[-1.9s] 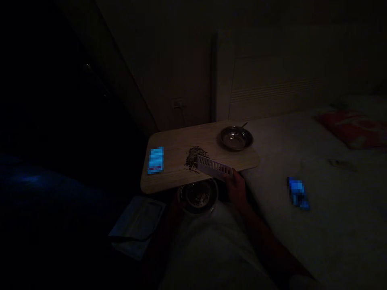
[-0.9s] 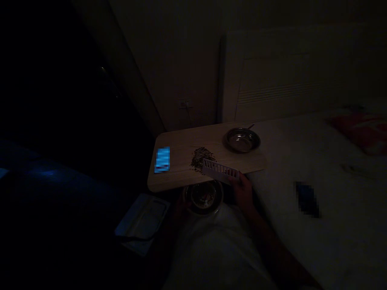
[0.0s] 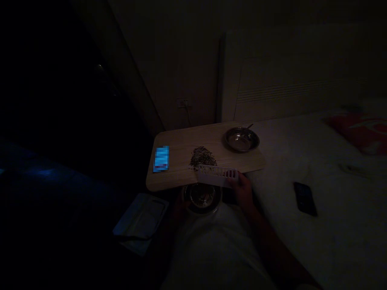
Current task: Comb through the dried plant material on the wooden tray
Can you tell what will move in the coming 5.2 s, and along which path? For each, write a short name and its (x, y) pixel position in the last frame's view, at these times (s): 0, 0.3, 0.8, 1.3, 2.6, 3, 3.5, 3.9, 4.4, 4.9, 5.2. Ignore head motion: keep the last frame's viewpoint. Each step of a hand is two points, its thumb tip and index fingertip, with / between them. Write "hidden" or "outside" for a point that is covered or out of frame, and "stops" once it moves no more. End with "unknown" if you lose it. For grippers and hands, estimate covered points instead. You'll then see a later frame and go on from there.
white slotted plastic comb: (218, 176) (225, 171) (222, 171) (223, 169) (219, 172) (222, 170) (222, 170) (222, 170) (221, 170) (219, 169) (218, 169)

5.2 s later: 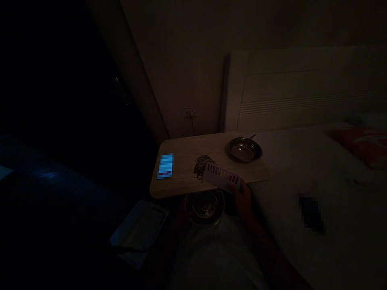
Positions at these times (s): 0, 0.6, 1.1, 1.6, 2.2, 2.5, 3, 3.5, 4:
white slotted plastic comb: (222, 178) (221, 178) (218, 179) (216, 184) (222, 180) (225, 177) (223, 176) (221, 178) (224, 178)

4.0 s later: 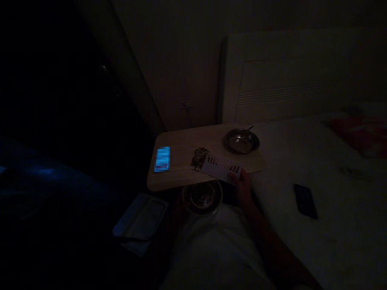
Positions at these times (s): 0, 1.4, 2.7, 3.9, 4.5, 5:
white slotted plastic comb: (221, 169) (218, 167) (217, 167) (216, 168) (215, 168) (211, 170)
right hand: (230, 174)/(230, 169) (226, 172)/(226, 168) (226, 171)/(225, 168) (224, 172)/(224, 168) (224, 172)/(223, 168) (222, 173)/(220, 170)

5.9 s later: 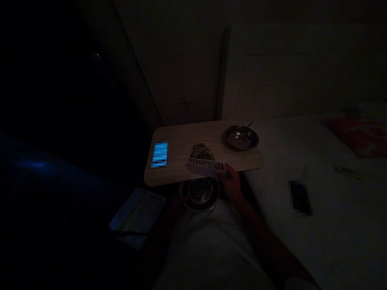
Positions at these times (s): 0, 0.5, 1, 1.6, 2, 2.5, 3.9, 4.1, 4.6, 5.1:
white slotted plastic comb: (207, 168) (204, 169) (219, 165) (219, 167) (217, 166) (217, 168) (209, 162) (206, 162) (207, 163) (202, 160)
right hand: (218, 170)/(216, 167) (214, 171)/(212, 168) (228, 170)/(228, 167) (227, 171)/(227, 168) (225, 170)/(225, 166) (226, 172)/(226, 167) (218, 166)/(216, 162) (216, 166)/(214, 163) (216, 167)/(215, 164) (211, 165)/(209, 162)

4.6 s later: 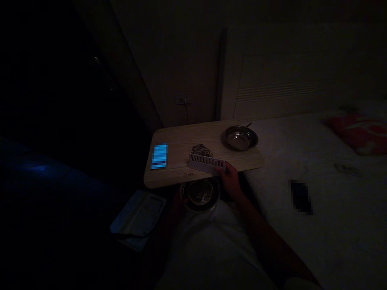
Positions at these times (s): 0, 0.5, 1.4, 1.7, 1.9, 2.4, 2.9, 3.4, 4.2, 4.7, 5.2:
white slotted plastic comb: (207, 164) (202, 161) (199, 169) (199, 171) (200, 172) (204, 175) (194, 169) (195, 174) (210, 168) stops
right hand: (216, 168)/(215, 165) (211, 166)/(209, 163) (211, 173)/(208, 169) (211, 174)/(209, 171) (212, 175)/(210, 172) (215, 177)/(214, 175) (205, 172)/(203, 168) (207, 174)/(205, 171) (220, 171)/(219, 169) stops

